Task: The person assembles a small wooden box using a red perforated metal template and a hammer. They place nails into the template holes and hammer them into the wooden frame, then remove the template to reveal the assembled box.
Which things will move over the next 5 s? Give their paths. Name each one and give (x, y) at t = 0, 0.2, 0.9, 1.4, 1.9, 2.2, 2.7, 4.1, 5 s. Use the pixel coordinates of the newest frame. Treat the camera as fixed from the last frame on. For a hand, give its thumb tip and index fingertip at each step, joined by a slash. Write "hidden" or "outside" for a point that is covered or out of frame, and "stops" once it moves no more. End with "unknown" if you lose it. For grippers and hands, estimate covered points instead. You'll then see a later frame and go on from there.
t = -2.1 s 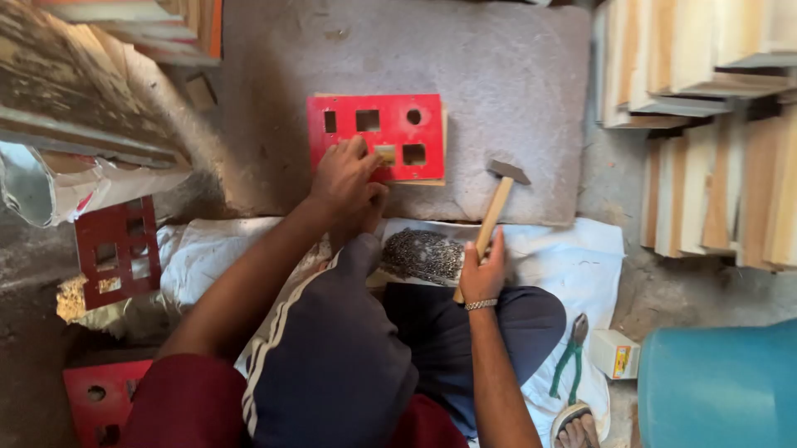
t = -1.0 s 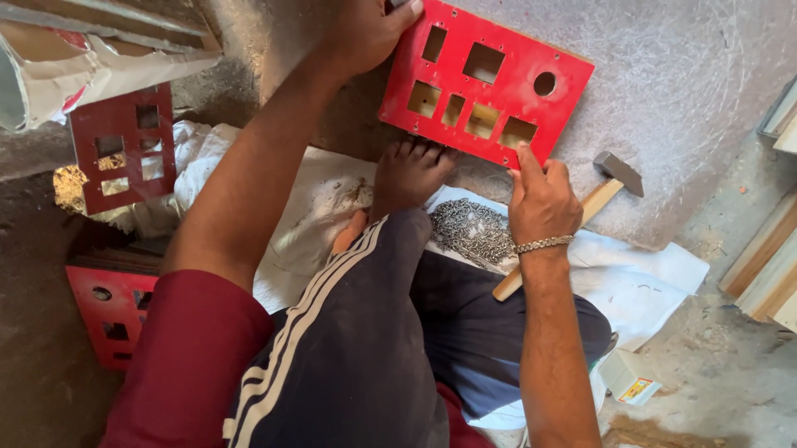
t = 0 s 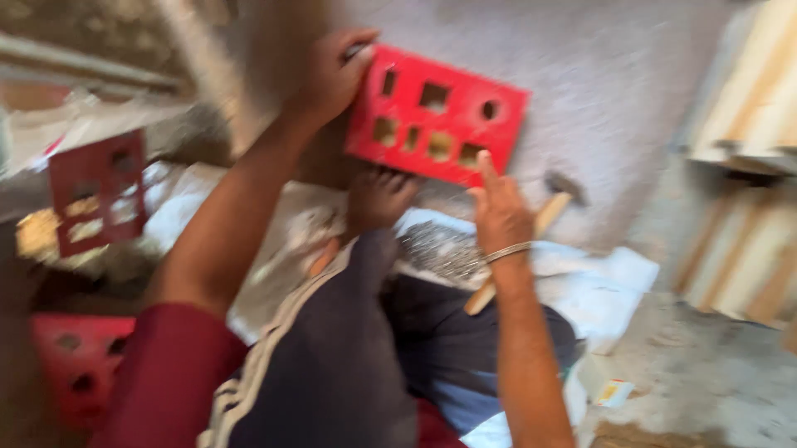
wooden box with red perforated plate: (437, 116) (432, 112) (432, 149) (435, 134) (435, 134) (435, 134) (435, 134) (435, 130) (429, 129)
hammer with wooden handle: (540, 224) (540, 224) (540, 224) (520, 236) (506, 241) (509, 247) (525, 249) (533, 219) (527, 165)
left hand: (359, 57)/(362, 39) (346, 46)/(342, 23) (367, 106)/(362, 105) (433, 257)/(436, 251) (415, 269)/(415, 263) (437, 282)/(438, 279) (475, 143)/(480, 136) (496, 103)/(499, 98) (494, 98)/(497, 37)
right hand: (468, 192)/(479, 154) (484, 159)/(538, 125) (488, 186)/(504, 176) (488, 272)/(545, 267) (481, 264)/(487, 250) (481, 268)/(490, 254) (493, 273)/(501, 257) (500, 269)/(543, 243) (500, 225)/(535, 191)

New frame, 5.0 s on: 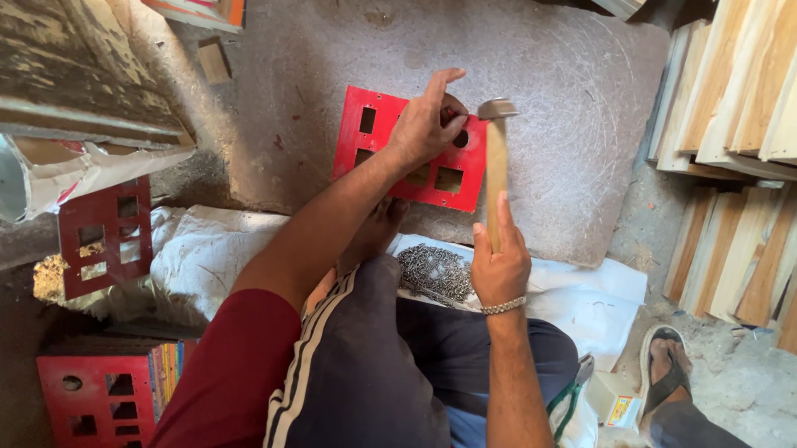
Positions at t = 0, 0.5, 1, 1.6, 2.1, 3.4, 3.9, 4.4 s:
wooden box with red perforated plate: (410, 149) (417, 153) (407, 156) (409, 157) (426, 134) (445, 205) (444, 173) (444, 173)
hammer with wooden handle: (497, 174) (521, 178) (499, 172) (509, 191) (545, 217) (562, 225) hidden hidden
left hand: (463, 119)/(459, 69) (455, 118)/(455, 66) (448, 111)/(447, 80) (449, 118)/(449, 89) (370, 73)/(372, 69) (388, 116)/(382, 101) (418, 213)/(411, 193) (413, 218)/(414, 211)
right hand: (477, 226)/(503, 193) (495, 233)/(532, 198) (477, 227)/(502, 195) (479, 243)/(512, 217) (500, 248)/(529, 232) unknown

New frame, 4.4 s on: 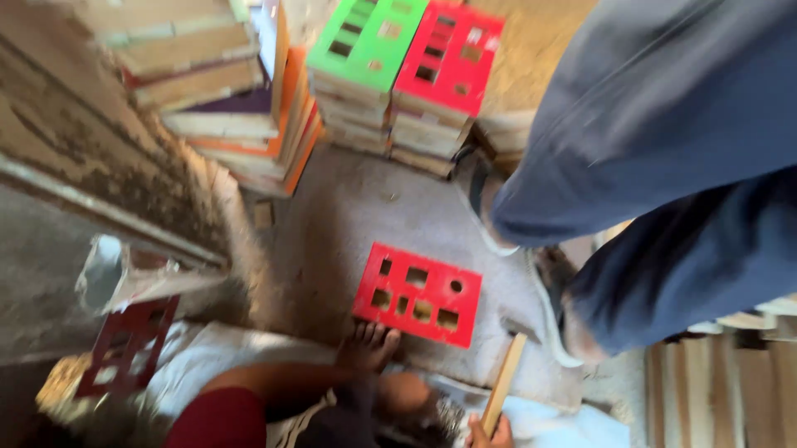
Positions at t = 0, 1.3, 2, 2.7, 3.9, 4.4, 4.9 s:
wooden box with red perforated plate: (418, 295) (407, 302) (399, 302) (403, 302) (407, 310) (403, 299) (409, 307)
hammer with wooden handle: hidden (484, 383) (415, 304) (419, 313) (493, 339) (462, 297) (444, 354)
left hand: (393, 345)/(394, 338) (391, 262)/(392, 259) (389, 261)/(380, 229) (383, 262)/(372, 225) (373, 260)/(374, 245) (373, 256)/(371, 244) (375, 262)/(376, 247)

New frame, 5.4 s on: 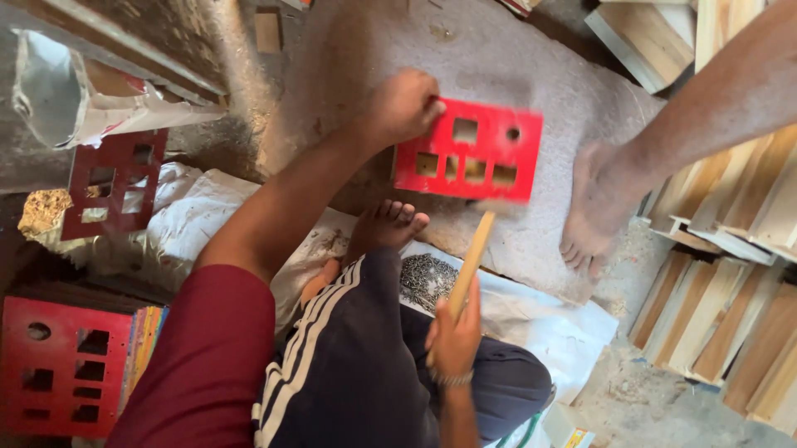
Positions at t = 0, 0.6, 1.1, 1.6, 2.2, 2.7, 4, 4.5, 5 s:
wooden box with red perforated plate: (468, 149) (463, 137) (428, 149) (430, 141) (434, 128) (428, 151) stops
hammer with wooden handle: (468, 274) (534, 242) (493, 283) (558, 243) (505, 277) (485, 279) (484, 281) (485, 279) (503, 209)
left hand: (441, 109)/(430, 103) (481, 128)/(498, 93) (446, 136)/(434, 102) (455, 170)/(449, 123) (458, 131)/(458, 89) (446, 249)/(451, 241) (474, 120)/(484, 117) (472, 120)/(477, 120) (473, 122)/(477, 122)
right hand: (442, 305)/(476, 279) (493, 273)/(535, 254) (457, 322)/(491, 300) (501, 304)/(542, 287) (473, 314)/(509, 290) (465, 301)/(464, 291) (468, 297)/(466, 284) (478, 297)/(476, 281) (475, 258)/(507, 234)

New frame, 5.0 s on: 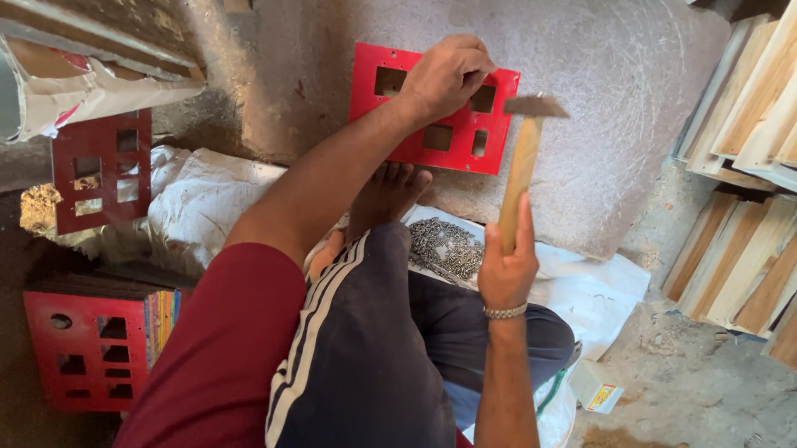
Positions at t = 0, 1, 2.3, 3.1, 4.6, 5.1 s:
hammer with wooden handle: (521, 172) (519, 141) (536, 249) (534, 242) (538, 239) (528, 227)
left hand: (481, 72)/(486, 72) (481, 72)/(481, 26) (483, 163)/(495, 146) (433, 256)/(433, 252) (427, 114)/(428, 105) (389, 41)/(390, 32)
right hand: (491, 228)/(525, 199) (492, 196)/(523, 162) (510, 268)/(545, 247) (518, 260)/(541, 236) (521, 259)/(544, 235) (495, 259)/(532, 237)

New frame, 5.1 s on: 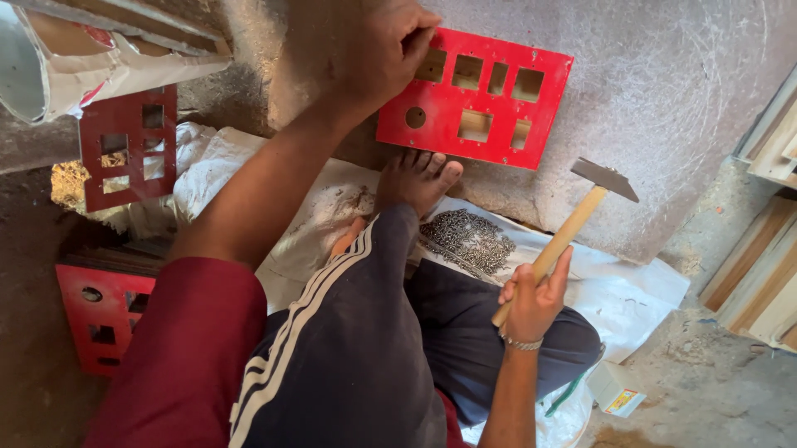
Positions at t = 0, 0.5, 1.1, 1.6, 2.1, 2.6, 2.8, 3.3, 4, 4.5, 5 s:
wooden box with red perforated plate: (474, 96) (464, 96) (460, 95) (464, 95) (460, 98) (446, 100) (442, 88) (491, 83) (453, 112) (450, 97) (441, 119)
hammer with wooden handle: (565, 236) (506, 155) (483, 89) (487, 90) (502, 99) (472, 91) (554, 65) (580, 201) (534, 244) stops
green-handled pliers: (569, 388) (569, 388) hidden hidden hidden hidden hidden hidden (569, 398) (547, 417) outside
left hand: (432, 29)/(433, 20) (433, 37)/(435, 29) (428, 28)/outside (431, 28)/outside (421, 35)/outside (398, 33)/outside (394, 35)/outside (394, 60)/(408, 52) (367, 125)/(398, 132) (364, 128)/(396, 128) (364, 142)/(392, 144)
right hand: (526, 267)/(568, 247) (475, 220)/(510, 184) (457, 166)/(483, 122) (459, 166)/(487, 122) (468, 172)/(501, 129) (444, 155)/(464, 115) (462, 165)/(496, 135) (550, 254)/(594, 227) (531, 403)/(559, 415) (516, 429)/(538, 438) outside

